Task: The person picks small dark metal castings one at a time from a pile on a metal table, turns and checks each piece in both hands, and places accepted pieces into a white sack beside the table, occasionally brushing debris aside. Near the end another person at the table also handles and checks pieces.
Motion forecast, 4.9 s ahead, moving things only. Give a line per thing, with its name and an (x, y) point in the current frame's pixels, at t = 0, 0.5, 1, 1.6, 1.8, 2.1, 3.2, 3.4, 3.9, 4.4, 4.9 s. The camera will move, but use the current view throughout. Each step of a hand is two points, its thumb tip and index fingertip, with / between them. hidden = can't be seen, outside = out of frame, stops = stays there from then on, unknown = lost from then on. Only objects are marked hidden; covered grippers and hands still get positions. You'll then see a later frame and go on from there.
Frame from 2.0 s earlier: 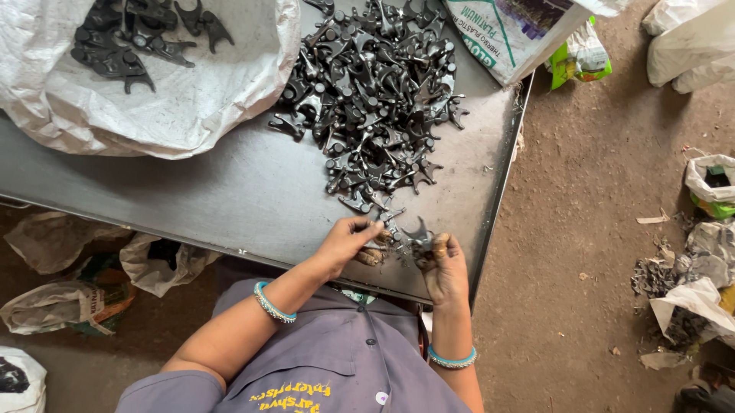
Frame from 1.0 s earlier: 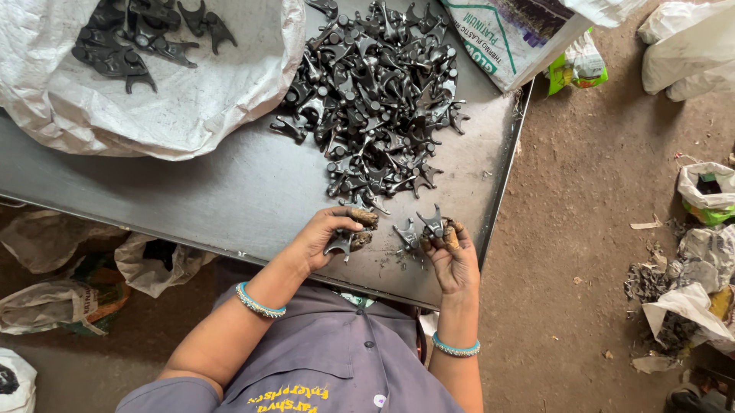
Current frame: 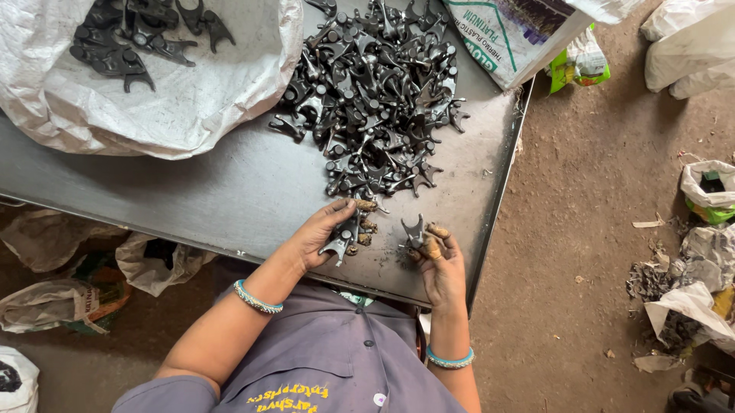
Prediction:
dark forked metal casting: (349, 229) (357, 242) (253, 123) hidden hidden hidden hidden hidden hidden hidden hidden
dark forked metal casting: (338, 245) (348, 261) (255, 138) hidden hidden hidden hidden hidden hidden hidden hidden
dark forked metal casting: (415, 234) (406, 244) (258, 116) hidden hidden hidden hidden hidden hidden hidden hidden
dark forked metal casting: hidden hidden (386, 205) (393, 239) (392, 237) (397, 237) (376, 237) (340, 208) (329, 209) (347, 237) (324, 174)
dark forked metal casting: hidden hidden (354, 206) (354, 206) (356, 209) (368, 214) (375, 215) (380, 218) (396, 228) (362, 228) (329, 172)
left hand: (360, 196)/(367, 198) (381, 221)/(390, 221) (225, 88)/(252, 81) (343, 214)/(329, 153) (355, 214)/(335, 157) (367, 220)/(351, 172) (372, 204)/(375, 200) (331, 174)/(346, 180) (325, 165)/(336, 172) (358, 187)/(372, 203) (342, 178)/(334, 151)
right hand: (431, 234)/(432, 223) (426, 231)/(413, 234) (382, 218)/(382, 199) (384, 251)/(394, 224) (385, 247)/(393, 224) (401, 250)/(417, 224) (389, 240)/(390, 234) (370, 228)/(393, 216) (408, 226)/(407, 226) (383, 232)/(384, 219) (357, 219)/(363, 209)

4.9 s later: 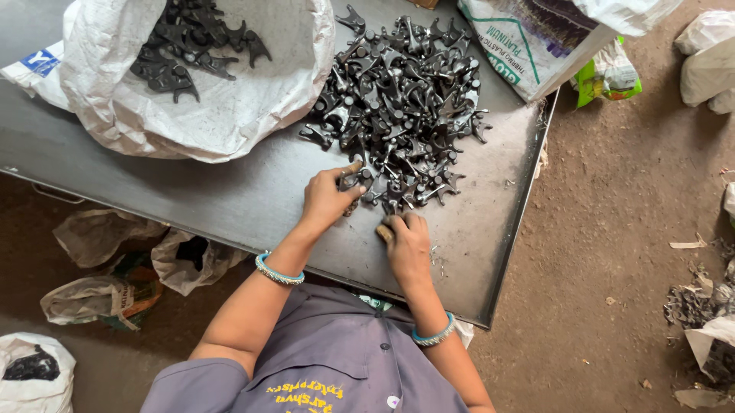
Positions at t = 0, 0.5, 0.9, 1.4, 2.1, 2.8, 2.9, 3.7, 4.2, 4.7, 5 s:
dark forked metal casting: (349, 182) (352, 201) (354, 217) (369, 233) (235, 72) hidden hidden hidden hidden hidden hidden
dark forked metal casting: (355, 180) (356, 197) (358, 214) (373, 235) (241, 66) hidden hidden hidden hidden hidden hidden
dark forked metal casting: (393, 208) (425, 248) (436, 240) (432, 244) (232, 59) hidden hidden hidden hidden hidden hidden
dark forked metal casting: hidden (376, 198) (381, 215) (402, 234) (396, 237) stops
dark forked metal casting: hidden hidden (398, 210) (398, 210) (431, 232) (421, 243) (420, 244) (421, 241) (420, 236) (419, 239) (475, 255)
left hand: (367, 187)/(360, 161) (369, 204)/(364, 178) (372, 220)/(371, 202) (401, 228)/(387, 231) (199, 82)/(249, 79) (399, 226)/(411, 202) (398, 227)/(413, 201) (415, 239)/(415, 226) (416, 243)/(406, 226) (408, 226)/(409, 220) (394, 222)/(396, 206)
right hand: (380, 228)/(386, 218) (437, 251)/(436, 237) (451, 236)/(437, 234) (447, 239)/(433, 237) (430, 242)/(435, 227) (419, 256)/(441, 245) (420, 257)/(439, 244) (441, 234)/(427, 231) (431, 238)/(434, 223) (431, 238)/(428, 218) (477, 248)/(484, 240)

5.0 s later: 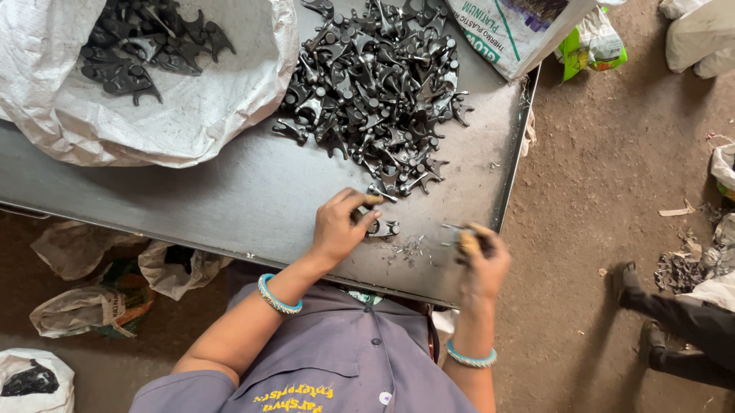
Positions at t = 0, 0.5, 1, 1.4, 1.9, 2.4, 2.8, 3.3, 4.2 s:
dark forked metal casting: (382, 228) (382, 228) (382, 228) (382, 228) (382, 228) (389, 227) (437, 225) (412, 236) (338, 210)
dark forked metal casting: (382, 192) (383, 188) (362, 201) (368, 218) (361, 220) (327, 197) (353, 219) (373, 232) (333, 216)
left hand: (380, 213)/(380, 197) (389, 191)/(386, 186) (350, 183)/(352, 185) (364, 193)/(367, 198) (368, 192)/(362, 207) (314, 160)/(331, 170) (382, 210)/(383, 206) (406, 224)/(396, 226) (348, 181)/(351, 194)
right hand: (465, 232)/(472, 224) (533, 263)/(551, 273) (429, 226)/(438, 213) (386, 225)/(396, 201) (411, 228)/(421, 210) (388, 240)/(404, 220) (447, 232)/(448, 216) (432, 229)/(421, 218) (378, 226)/(391, 210)

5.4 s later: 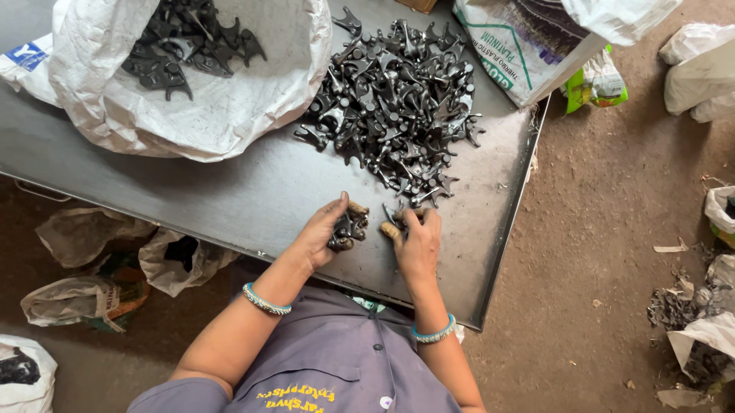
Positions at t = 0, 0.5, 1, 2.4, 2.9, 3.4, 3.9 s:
dark forked metal casting: (347, 227) (357, 231) (373, 252) hidden hidden hidden hidden
dark forked metal casting: (341, 240) (351, 243) (367, 259) hidden hidden hidden hidden
dark forked metal casting: (353, 224) (364, 228) (378, 249) hidden hidden hidden hidden
dark forked metal casting: (395, 218) (424, 236) (392, 247) hidden hidden hidden hidden
dark forked metal casting: hidden hidden hidden (409, 238) (359, 238) (365, 236) (373, 239)
dark forked metal casting: hidden hidden hidden hidden (414, 187) (410, 231) (405, 246)
left hand: (349, 186)/(365, 203) (366, 189)/(379, 208) (394, 220)/(398, 226) (392, 217)/(398, 218) (377, 215)/(387, 209) (392, 226)/(394, 205) (403, 234)/(390, 234)
right hand: (385, 225)/(399, 214) (444, 228)/(433, 229) (400, 229)/(402, 232) (435, 228)/(421, 229) (400, 182)/(415, 176) (414, 242)/(428, 227) (428, 232)/(414, 232)

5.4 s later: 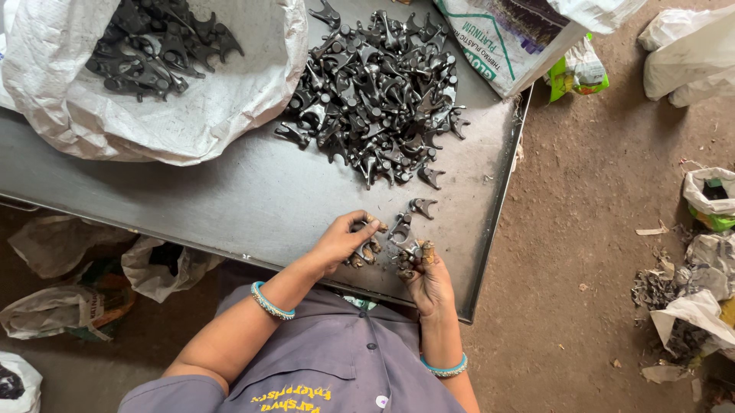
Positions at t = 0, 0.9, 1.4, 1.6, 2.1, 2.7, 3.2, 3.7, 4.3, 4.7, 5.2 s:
dark forked metal casting: (362, 241) (346, 246) (364, 254) (355, 247) hidden hidden hidden hidden hidden hidden hidden
dark forked metal casting: (365, 249) (354, 238) (369, 250) (360, 242) hidden hidden hidden hidden hidden hidden hidden
dark forked metal casting: (401, 234) (361, 231) (373, 246) (364, 238) hidden hidden hidden hidden hidden hidden hidden
dark forked metal casting: (403, 219) (407, 243) (398, 245) (372, 237) hidden hidden hidden hidden hidden hidden hidden
dark forked metal casting: (423, 208) (423, 208) (423, 208) (418, 207) (405, 213) (394, 230) (317, 177) (320, 176) (354, 222) (343, 229) (352, 202)
dark forked metal casting: hidden hidden hidden hidden hidden hidden hidden hidden (377, 222) (372, 231) (379, 247)
left hand: (386, 216)/(392, 223) (366, 200)/(375, 211) (387, 214)/(395, 228) (372, 199)/(389, 220) (223, 91)/(254, 77) (386, 226)/(384, 224) (340, 157)/(334, 138) (332, 181)/(325, 157) (361, 236)/(355, 215) (342, 240)/(336, 217) (369, 201)/(358, 188)
right hand: (424, 238)/(418, 241) (416, 254)/(428, 227) (406, 248)/(411, 227) (387, 233)/(397, 217) (398, 220)/(412, 197) (402, 235)/(408, 214) (345, 188)/(365, 142) (351, 189)/(351, 160) (395, 251)/(408, 228) (371, 245)/(367, 230) (368, 256)/(379, 239)

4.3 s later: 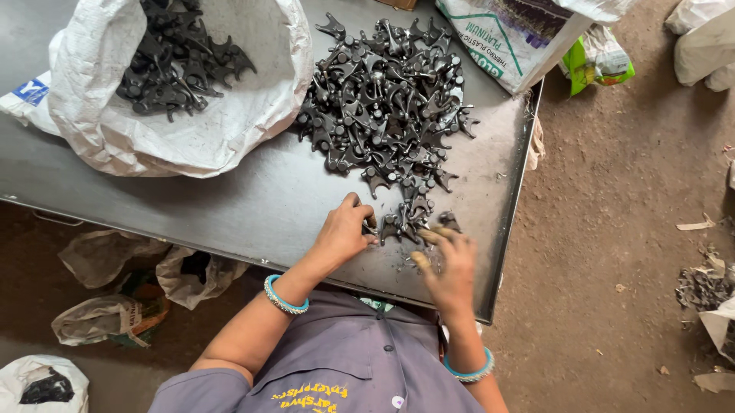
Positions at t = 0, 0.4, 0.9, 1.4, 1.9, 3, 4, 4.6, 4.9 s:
dark forked metal casting: (370, 228) (359, 235) (367, 208) (370, 241) (340, 229) (375, 248) (382, 262) (234, 107) hidden
dark forked metal casting: (393, 227) (388, 237) (396, 252) (408, 256) (340, 224) (378, 243) (387, 256) (238, 99) hidden
dark forked metal casting: hidden hidden (390, 219) (390, 219) (384, 218) (372, 236) (390, 247) (230, 94) hidden
dark forked metal casting: hidden hidden hidden hidden hidden (430, 201) (418, 245) (235, 84) hidden
dark forked metal casting: hidden hidden hidden hidden hidden hidden hidden (432, 235) (448, 241)
left hand: (377, 242)/(371, 221) (359, 246)/(352, 224) (384, 207)/(372, 195) (390, 217)/(393, 228) (346, 188)/(356, 202) (381, 206)/(400, 214) (398, 222)/(417, 229) (159, 106)/(221, 73) (282, 133)/(295, 112)
right hand: (412, 255)/(423, 232) (388, 250)/(383, 235) (386, 262)/(396, 245) (422, 258)/(421, 238) (383, 228)/(393, 205) (409, 201)/(439, 185) (433, 242)/(428, 221) (425, 247)/(438, 223) (436, 248)/(450, 232)

